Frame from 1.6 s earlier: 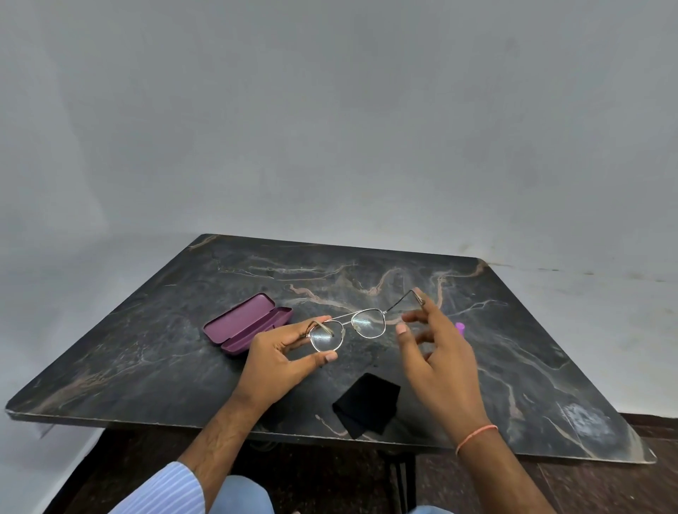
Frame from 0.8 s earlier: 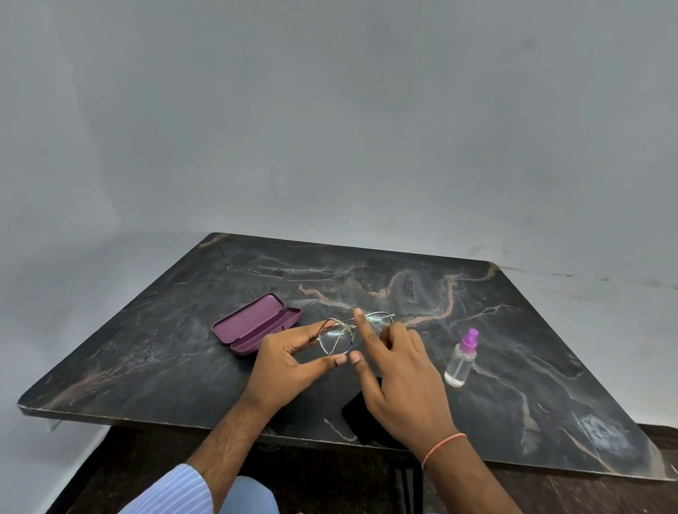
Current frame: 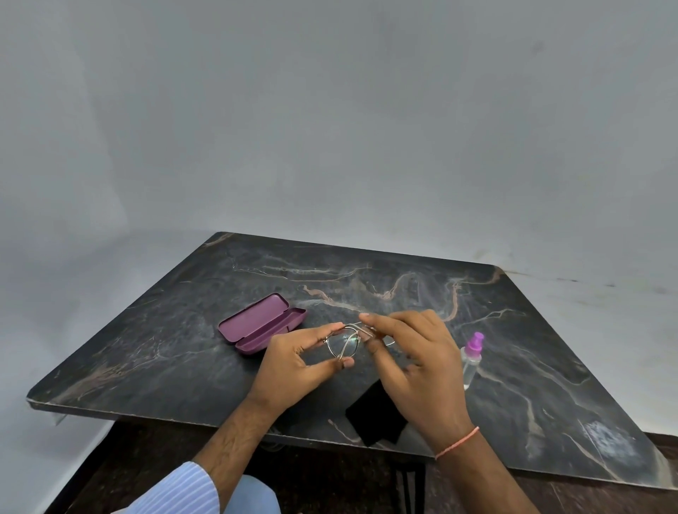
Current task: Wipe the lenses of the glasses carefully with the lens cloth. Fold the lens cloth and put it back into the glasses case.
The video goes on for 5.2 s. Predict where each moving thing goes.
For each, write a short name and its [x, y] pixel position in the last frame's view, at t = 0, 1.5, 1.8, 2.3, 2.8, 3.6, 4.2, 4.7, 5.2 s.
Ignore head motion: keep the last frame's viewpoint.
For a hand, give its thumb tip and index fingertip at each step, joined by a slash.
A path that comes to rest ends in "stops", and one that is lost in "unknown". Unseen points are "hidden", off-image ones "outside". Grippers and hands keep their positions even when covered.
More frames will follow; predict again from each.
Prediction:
metal-framed glasses: [360, 338] [350, 328] [342, 323] [384, 335] [381, 334] [375, 339] [358, 341] stops
black lens cloth: [376, 414] [376, 414] [376, 414] [376, 414] [382, 412] [385, 406] [370, 363] [331, 381] [309, 377]
left hand: [348, 357]/[339, 318] [343, 352]/[333, 312] [351, 345]/[339, 299] [389, 348]/[379, 325] [393, 354]/[374, 334] [394, 331]/[381, 313] [352, 351]/[368, 377] [320, 385]/[327, 374] [283, 382]/[302, 381]
right hand: [368, 333]/[367, 314] [385, 340]/[390, 322] [406, 369]/[406, 349] [396, 396]/[393, 383] [388, 435]/[387, 402] [399, 405]/[401, 409] [387, 367]/[382, 368] [357, 358]/[350, 369] [333, 363]/[332, 350]

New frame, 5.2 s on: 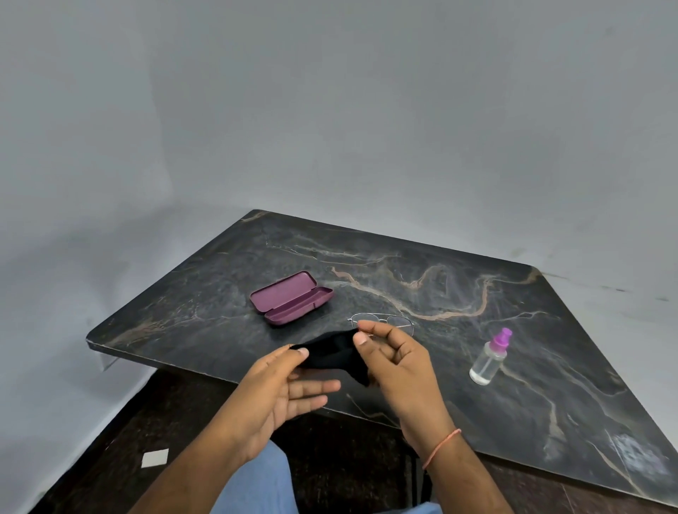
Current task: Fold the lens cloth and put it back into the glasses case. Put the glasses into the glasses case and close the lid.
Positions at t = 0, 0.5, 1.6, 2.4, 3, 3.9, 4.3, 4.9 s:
black lens cloth: [332, 352] [316, 366] [322, 372] [298, 281] [296, 296] [295, 302] [292, 305] [311, 310]
purple glasses case: [290, 298] [290, 298] [290, 298] [290, 298] [290, 298] [291, 294] [288, 294] [309, 300]
left hand: [307, 352]/[325, 353] [296, 347]/[322, 351] [329, 337]/[329, 344] [261, 280]/[261, 281] [266, 303]/[263, 302] [266, 310]/[269, 305] [258, 321]/[270, 312] [280, 322]/[284, 309]
right hand: [356, 340]/[356, 328] [337, 390]/[330, 342] [319, 340]/[325, 329] [323, 269]/[322, 269] [317, 290]/[321, 289] [321, 295]/[309, 289] [329, 301]/[314, 302] [369, 314]/[362, 302]

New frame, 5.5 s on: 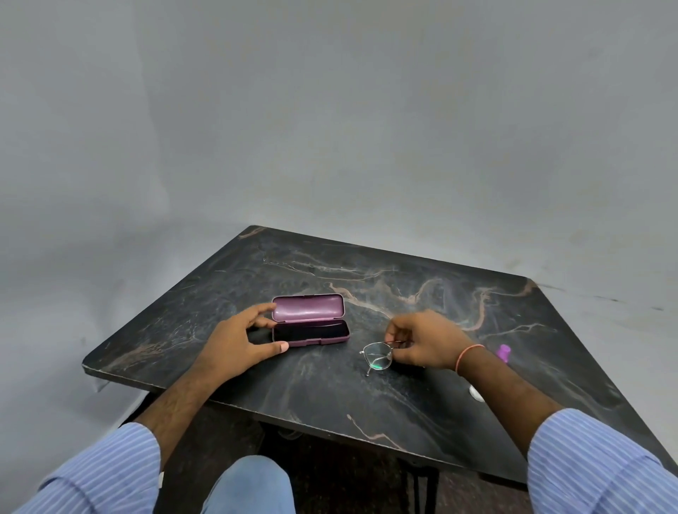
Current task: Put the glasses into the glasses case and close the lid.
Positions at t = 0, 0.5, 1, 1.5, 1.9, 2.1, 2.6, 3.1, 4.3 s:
metal-framed glasses: [392, 353] [386, 320] [367, 346] [364, 350] [365, 354] [365, 351] [367, 354] hidden hidden
black lens cloth: [311, 332] [343, 344] [356, 355] [358, 357] [358, 357] [358, 357] [358, 357] hidden hidden
purple glasses case: [310, 320] [343, 331] [364, 341] [364, 340] [364, 341] [365, 340] [372, 344] [373, 352] [381, 365]
left hand: [286, 349]/[278, 308] [317, 357]/[310, 302] [344, 370]/[335, 316] [344, 368]/[335, 313] [344, 368]/[337, 314] [345, 369]/[337, 314] [344, 371]/[338, 319] [346, 368]/[338, 339] [353, 368]/[347, 335]
right hand: [395, 353]/[391, 345] [392, 329]/[391, 323] [370, 344]/[372, 336] [373, 347]/[364, 336] [370, 349]/[364, 338] [373, 349]/[365, 336] [396, 329]/[394, 314] [389, 368]/[389, 352] [396, 374]/[397, 348]

